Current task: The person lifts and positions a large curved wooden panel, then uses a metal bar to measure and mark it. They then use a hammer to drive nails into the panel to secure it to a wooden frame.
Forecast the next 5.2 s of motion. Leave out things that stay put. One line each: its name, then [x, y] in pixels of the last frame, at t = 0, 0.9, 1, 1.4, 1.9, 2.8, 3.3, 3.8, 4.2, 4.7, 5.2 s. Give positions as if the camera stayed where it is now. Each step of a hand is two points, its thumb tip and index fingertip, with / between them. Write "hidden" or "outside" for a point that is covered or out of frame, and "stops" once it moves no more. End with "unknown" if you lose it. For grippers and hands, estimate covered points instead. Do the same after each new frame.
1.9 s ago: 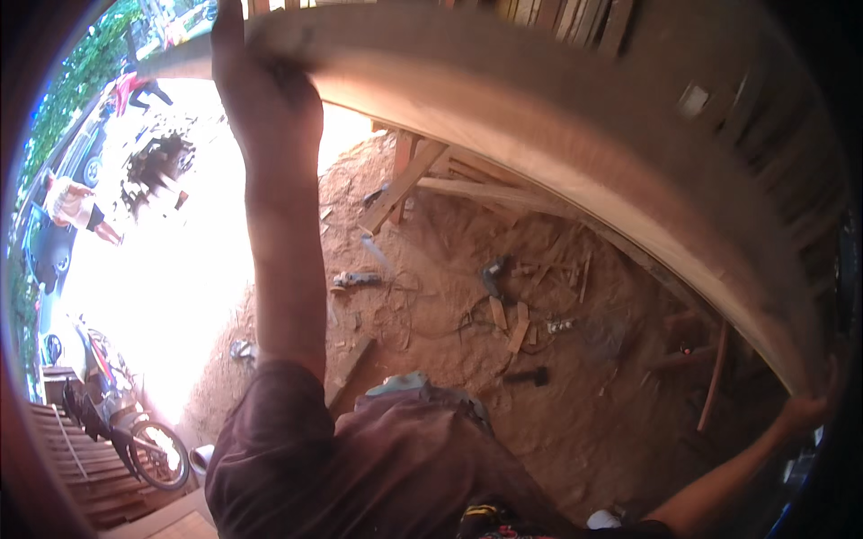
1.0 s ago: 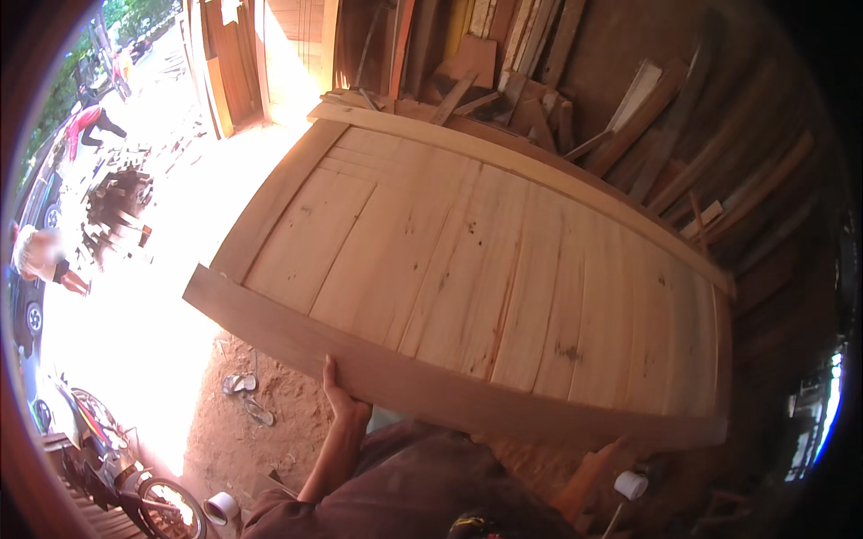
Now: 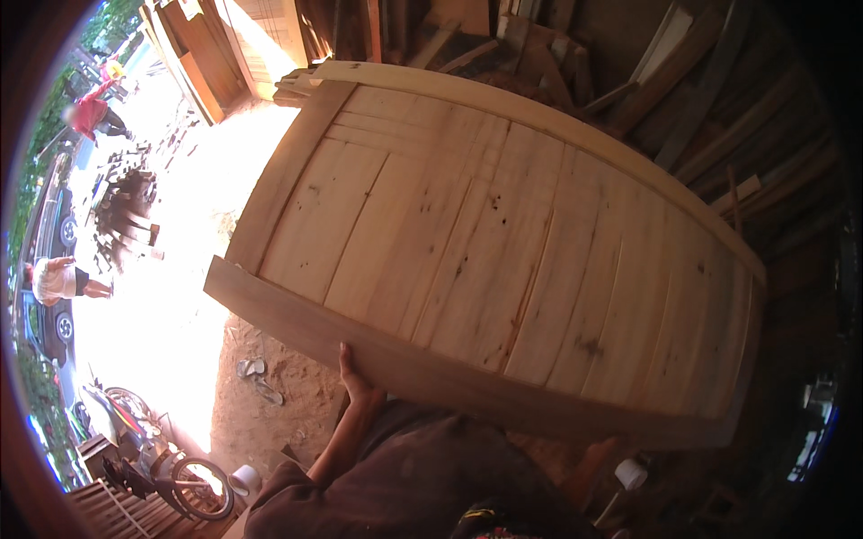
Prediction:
large wooden door panel: [506, 252] [621, 289] [622, 287] [629, 296] [598, 248] [581, 220] [631, 249] [656, 278] [682, 281] [709, 308] [713, 312]
left hand: [340, 344]/[361, 334] [348, 319]/[361, 314] [345, 320]/[359, 315] [335, 321]/[352, 315] [351, 334]/[383, 317] [385, 316]/[403, 303] [379, 306]/[403, 293] [389, 294]/[404, 295] [428, 304]/[449, 289] [634, 370]/[626, 381] [618, 371]/[591, 356]
right hand: [638, 430]/[624, 427] [645, 452]/[621, 443] [646, 451]/[622, 442] [647, 457]/[619, 449] [666, 437]/[646, 430] [701, 402]/[684, 402] [675, 425]/[659, 419] [670, 417]/[652, 417] [655, 400]/[644, 394] [560, 512]/[555, 510] [578, 517]/[573, 515]

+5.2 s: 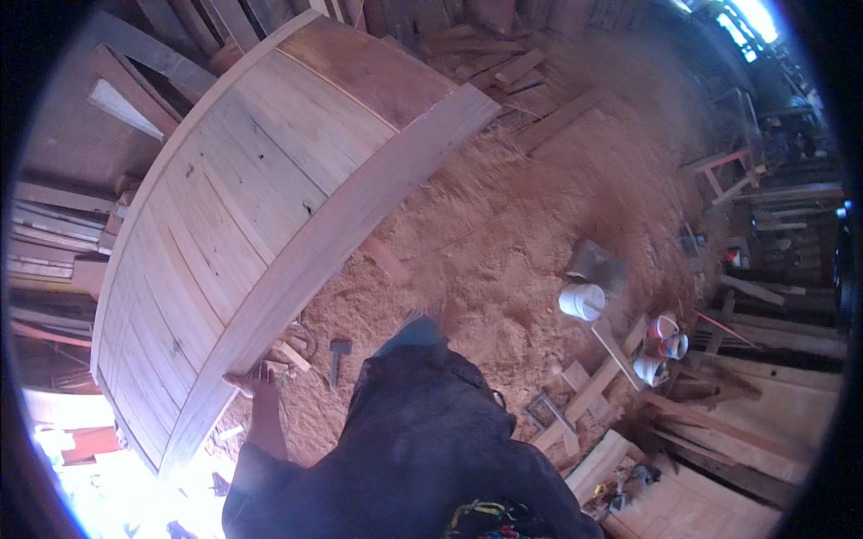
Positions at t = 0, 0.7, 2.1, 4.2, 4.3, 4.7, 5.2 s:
large wooden door panel: [229, 222] [242, 221] [244, 187] [182, 270] [179, 269] [213, 197] [202, 186]
left hand: [221, 373]/[243, 363] [314, 350]/[314, 359] [463, 157]/[467, 155] [433, 202]/[441, 205] [433, 204]/[441, 208] [433, 215]/[437, 215] [439, 226]/[443, 231]
right hand: [505, 388]/[499, 392] [562, 222]/[560, 227] [346, 35]/[349, 45] [316, 80]/[323, 82] [314, 83]/[322, 86] [311, 76]/[319, 81] [309, 77]/[323, 83]

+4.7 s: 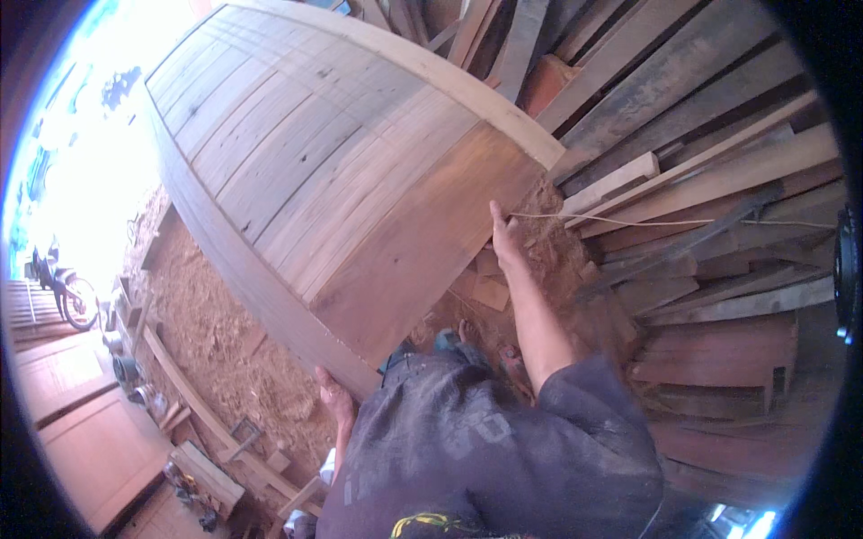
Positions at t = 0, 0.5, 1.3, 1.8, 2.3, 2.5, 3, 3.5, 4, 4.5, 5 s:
large wooden door panel: [299, 141] [299, 130] [288, 154] [279, 147] [291, 151] [287, 131] stops
long metal bar clamp: [681, 243] [681, 243] [681, 243] [681, 243] [681, 243] [681, 243] [681, 243] [681, 243] [681, 243] [722, 248] [759, 309]
left hand: [316, 368]/[334, 363] [310, 371]/[323, 368] [324, 356]/[335, 355] [319, 346]/[336, 347] [324, 355]/[339, 353] [314, 357]/[326, 354] [358, 290]/[329, 279] [525, 306]/[520, 279] [510, 335]/[505, 296] [522, 330]/[516, 293] [532, 317]/[525, 283]
right hand: [495, 202]/[501, 208] [485, 203]/[493, 215] [499, 192]/[490, 200] [488, 171]/[487, 183] [499, 189]/[494, 195] [485, 194]/[490, 203] [542, 337]/[539, 338] [570, 359]/[567, 361] [658, 245]/[659, 246] [672, 277]/[669, 276] [690, 292]/[670, 289]

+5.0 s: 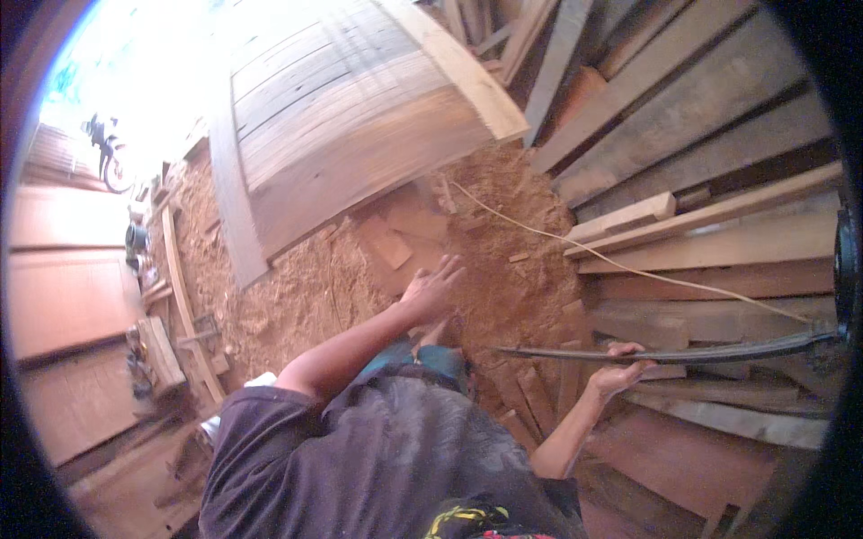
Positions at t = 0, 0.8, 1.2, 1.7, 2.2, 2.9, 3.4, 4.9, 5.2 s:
long metal bar clamp: [661, 356] [230, 380] [272, 316] [343, 236] [379, 169] [309, 198] [273, 215] [160, 254] [138, 245]
left hand: [455, 309]/[463, 271] [350, 363]/[346, 325] [312, 343]/[304, 322] [250, 337]/[248, 326] [245, 289]/[239, 279] [242, 262]/[240, 259] [202, 277]/[192, 263] [153, 305]/[151, 292] [169, 320]/[170, 313]
right hand: [652, 364]/[629, 350] [392, 342]/[376, 344] [301, 290]/[287, 306] [369, 201]/[343, 220] [437, 142]/[404, 148] [374, 160]/[388, 185] [374, 182]/[384, 195] [279, 227]/[298, 240] [290, 236]/[313, 251]

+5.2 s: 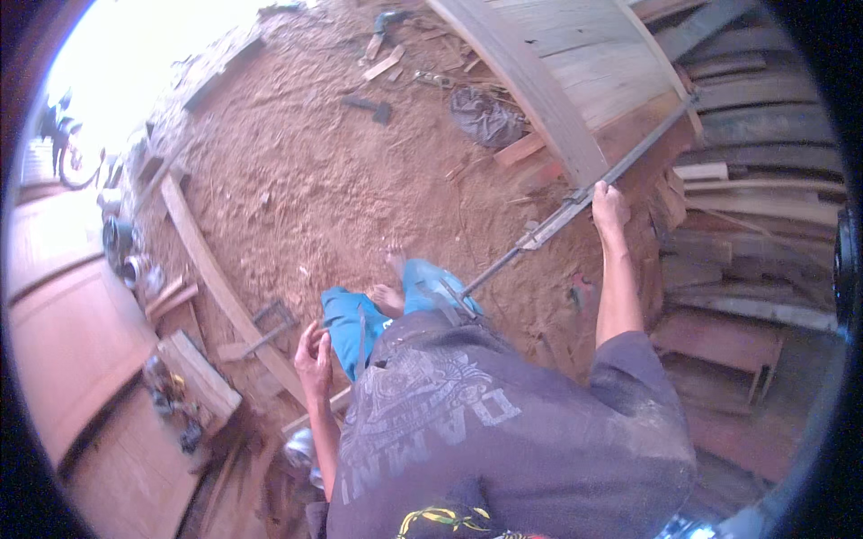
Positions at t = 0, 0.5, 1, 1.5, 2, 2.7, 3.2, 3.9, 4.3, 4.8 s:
long metal bar clamp: [593, 189] [617, 203] [600, 176] [561, 174] [582, 166] [581, 168] [582, 168] [564, 176] [589, 157] [589, 157]
left hand: [325, 335]/[316, 322] [269, 264]/[269, 253] [286, 182]/[290, 176] [418, 131]/[425, 130] [593, 159]/[595, 141] [598, 168]/[616, 139] [599, 170]/[617, 140] [607, 122]/[619, 111] [594, 118]/[610, 110] [580, 117]/[602, 107]
right hand: [600, 180]/[601, 194] [578, 218]/[593, 226] [548, 214]/[534, 216] [513, 212]/[498, 215] [521, 203]/[523, 216] [496, 224]/[504, 229] [501, 218]/[510, 222] [503, 211]/[497, 229] [588, 254]/[584, 261] [666, 176]/[675, 194]

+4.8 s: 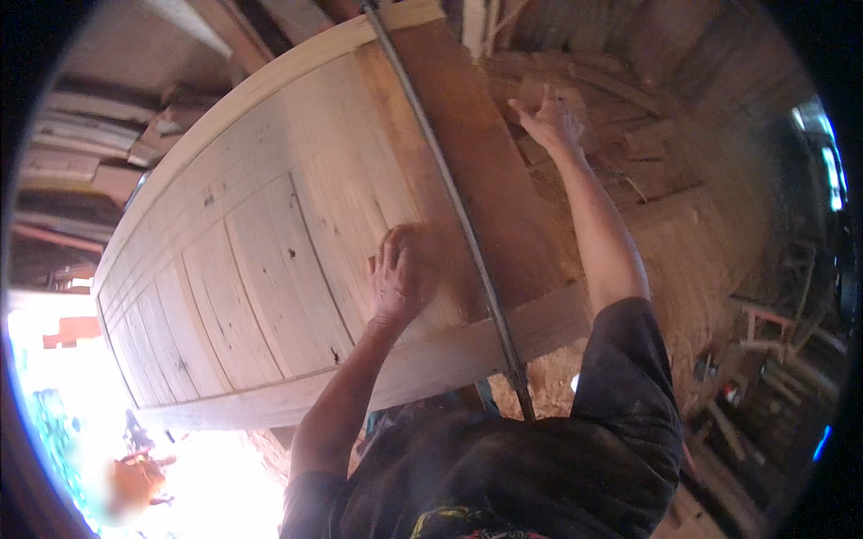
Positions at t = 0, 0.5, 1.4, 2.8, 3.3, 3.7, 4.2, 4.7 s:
long metal bar clamp: [458, 216] [458, 216] [458, 216] [451, 188] [455, 182] [453, 157] [455, 160] [461, 160]
small wooden block: [531, 94] [555, 89] [407, 347] [312, 35] hidden hidden hidden hidden
left hand: [429, 272]/[415, 231] [439, 271]/[417, 233] [393, 348]/[403, 337] [342, 20]/[331, 23] [353, 15]/[347, 18] [359, 14]/[355, 18] [359, 15]/[357, 19] [350, 9]/[355, 18]
right hand: [517, 107]/[542, 93] [562, 90]/[551, 89] [426, 342]/[433, 327] [493, 325]/[505, 317] [502, 336]/[517, 324] [462, 236]/[472, 210] [469, 235]/[472, 218] [476, 249]/[480, 233]

